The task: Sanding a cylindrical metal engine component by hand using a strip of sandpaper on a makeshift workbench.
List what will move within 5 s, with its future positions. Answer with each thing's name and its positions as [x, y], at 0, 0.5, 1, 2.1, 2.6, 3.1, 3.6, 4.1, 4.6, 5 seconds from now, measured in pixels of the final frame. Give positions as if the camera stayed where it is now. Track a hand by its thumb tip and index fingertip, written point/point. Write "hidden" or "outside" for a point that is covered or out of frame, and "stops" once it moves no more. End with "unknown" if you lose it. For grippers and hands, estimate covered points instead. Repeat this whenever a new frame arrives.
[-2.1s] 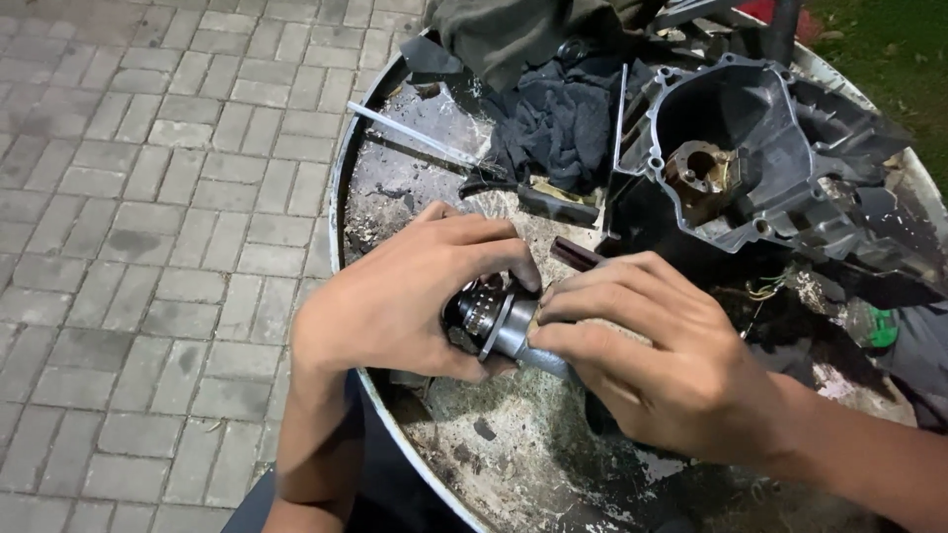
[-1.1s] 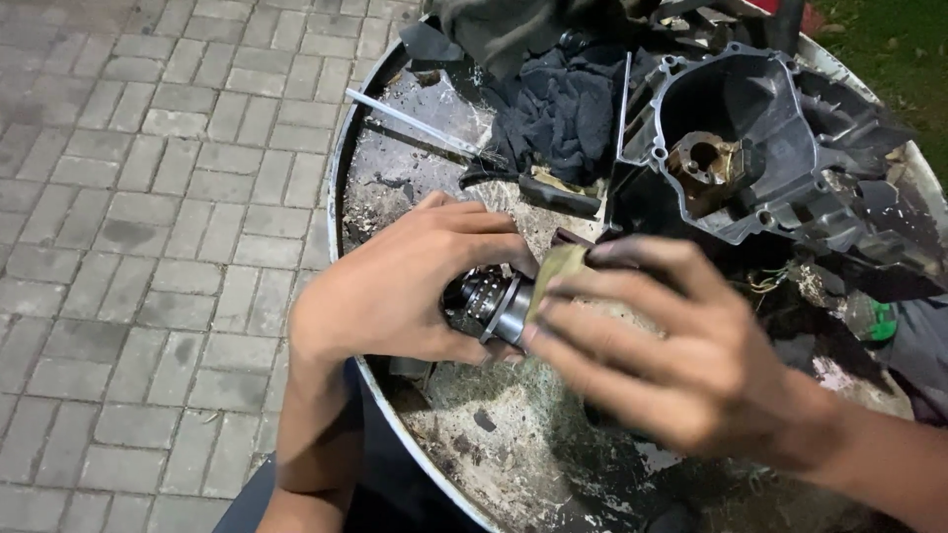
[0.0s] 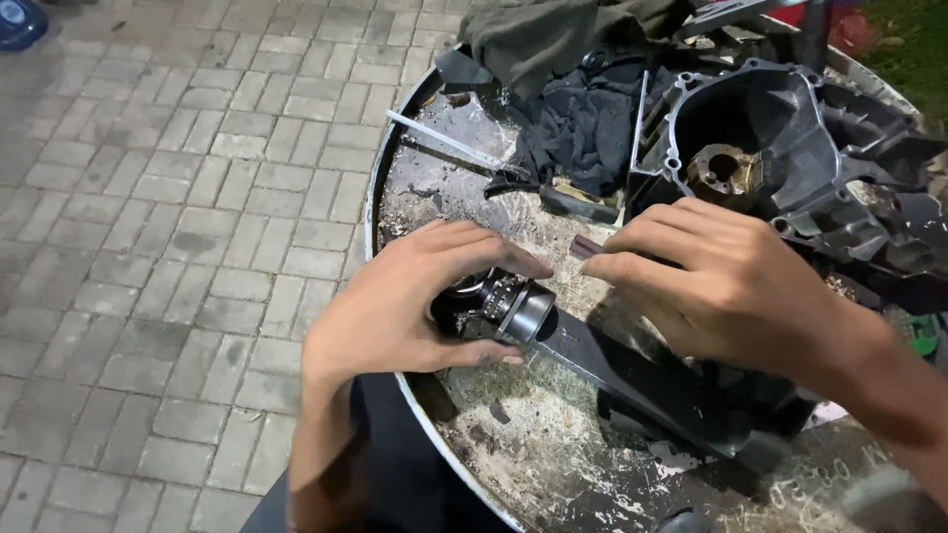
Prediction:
strip of tan sandpaper: hidden hidden hidden hidden hidden [562, 280] [583, 258] [581, 249] stops
left hand: [527, 365]/[546, 279] [505, 356]/[552, 266] [508, 353]/[554, 268] [509, 347]/[549, 267] [505, 348]/[547, 267] [504, 350]/[546, 266] [502, 351]/[543, 264] [504, 345]/[544, 265] stops
right hand: [613, 284]/[594, 271] [622, 287]/[592, 265] [617, 284]/[592, 264] [603, 281]/[583, 273] [581, 304]/[581, 275] [582, 320]/[559, 302] [582, 322]/[554, 304] [574, 312]/[552, 299] stops

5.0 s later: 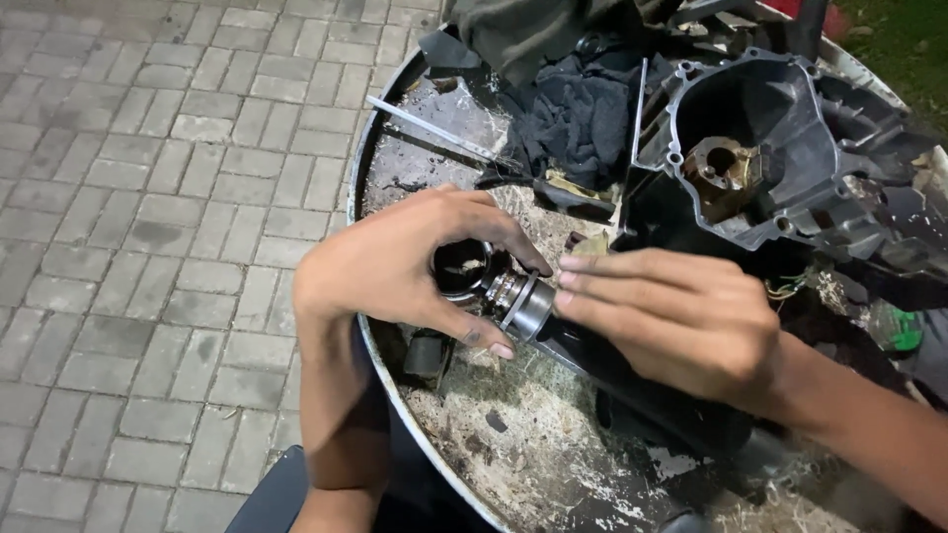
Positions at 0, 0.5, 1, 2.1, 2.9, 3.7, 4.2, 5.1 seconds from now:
right hand: [583, 321]/[556, 309] [577, 329]/[559, 321] [560, 328]/[555, 319] [553, 329]/[544, 323] [562, 321]/[555, 312] [577, 313]/[566, 301] [571, 317]/[564, 310] [565, 328]/[557, 317]

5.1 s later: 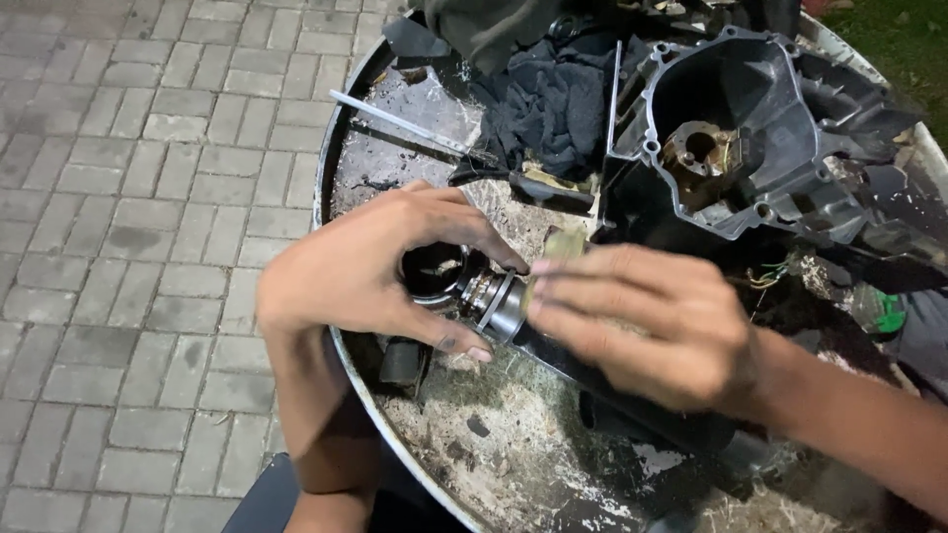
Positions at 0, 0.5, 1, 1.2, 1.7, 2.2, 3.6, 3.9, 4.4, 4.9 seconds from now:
strip of tan sandpaper: [561, 249] [560, 254] [558, 256] [554, 263] [564, 248] [562, 241] [539, 278] [543, 279] [548, 275] [546, 284]
right hand: [542, 332]/[533, 321] [564, 338]/[535, 317] [544, 326]/[537, 324] [536, 330]/[534, 329] [553, 318]/[537, 310] [550, 300]/[543, 304] [550, 317]/[544, 306] [549, 312]/[547, 301] stops

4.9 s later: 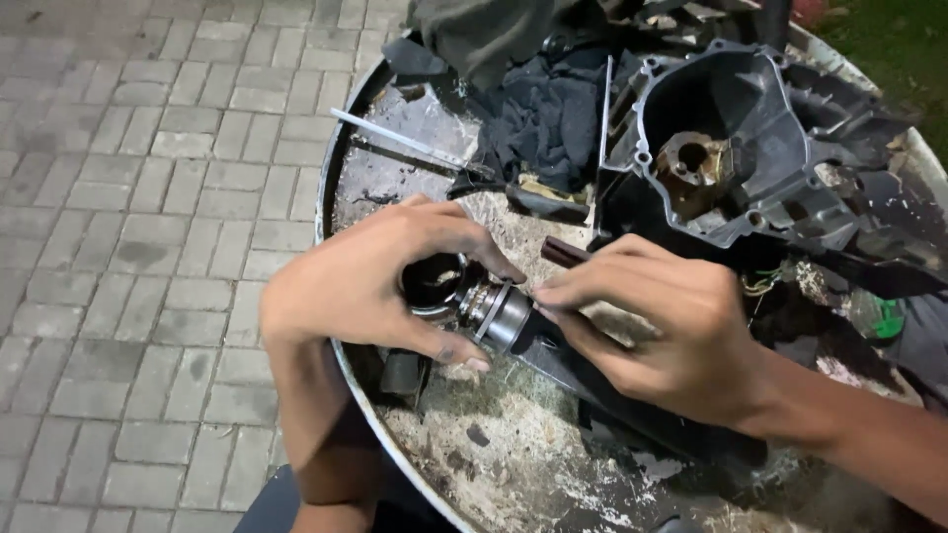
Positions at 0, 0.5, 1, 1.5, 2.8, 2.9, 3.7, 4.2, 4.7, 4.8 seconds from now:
right hand: [550, 321]/[549, 302] [543, 323]/[536, 317] [539, 332]/[532, 321] [536, 325]/[532, 327] [545, 328]/[534, 321] [546, 325]/[537, 316] [546, 326]/[535, 312] [547, 319]/[538, 310] stops

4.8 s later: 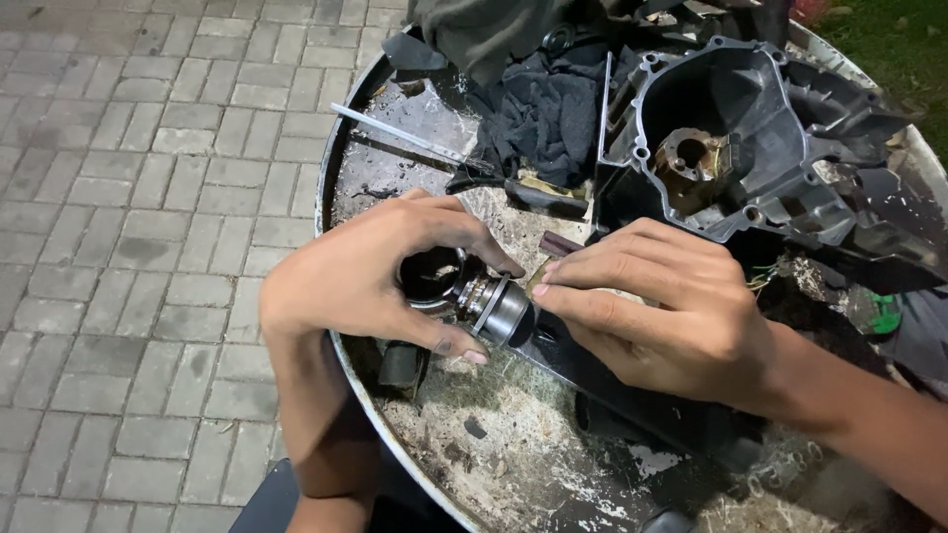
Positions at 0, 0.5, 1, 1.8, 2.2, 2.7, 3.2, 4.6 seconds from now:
strip of tan sandpaper: [539, 275] [540, 276] [545, 268] [530, 290] [551, 266] [585, 220] hidden hidden
left hand: [479, 354]/[510, 274] [478, 374]/[517, 272] [474, 355]/[515, 271] [473, 355]/[516, 268] [473, 357]/[518, 270] [474, 358]/[516, 266] [473, 354]/[519, 270] [479, 364]/[524, 277]
right hand: [547, 309]/[542, 304] [549, 303]/[541, 297] [544, 343]/[525, 332] [518, 356]/[510, 373] [515, 348]/[513, 362] [554, 280]/[545, 280] [586, 280]/[553, 267] [553, 412]/[596, 331]

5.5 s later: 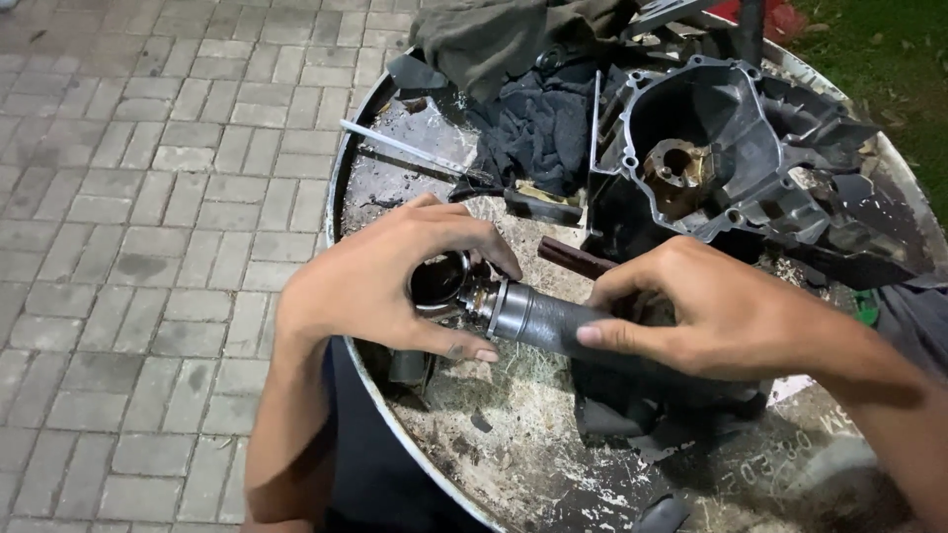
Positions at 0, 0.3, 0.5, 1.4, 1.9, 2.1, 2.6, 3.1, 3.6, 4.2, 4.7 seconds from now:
strip of tan sandpaper: hidden hidden hidden hidden [553, 305] [542, 306] [528, 321] [533, 316] [534, 303] [540, 286] [533, 311]
left hand: [488, 364]/[518, 280] [487, 362]/[518, 283] [488, 362]/[517, 277] [487, 366]/[520, 304] stops
right hand: [587, 343]/[580, 331] [587, 357]/[585, 337] [594, 332]/[585, 330] [592, 323]/[583, 303] [563, 311]/[545, 299] [550, 317]/[533, 303] [541, 339]/[529, 326] [543, 335]/[529, 326] [545, 340]/[529, 333] [549, 330]/[534, 330] [543, 335]/[531, 333]

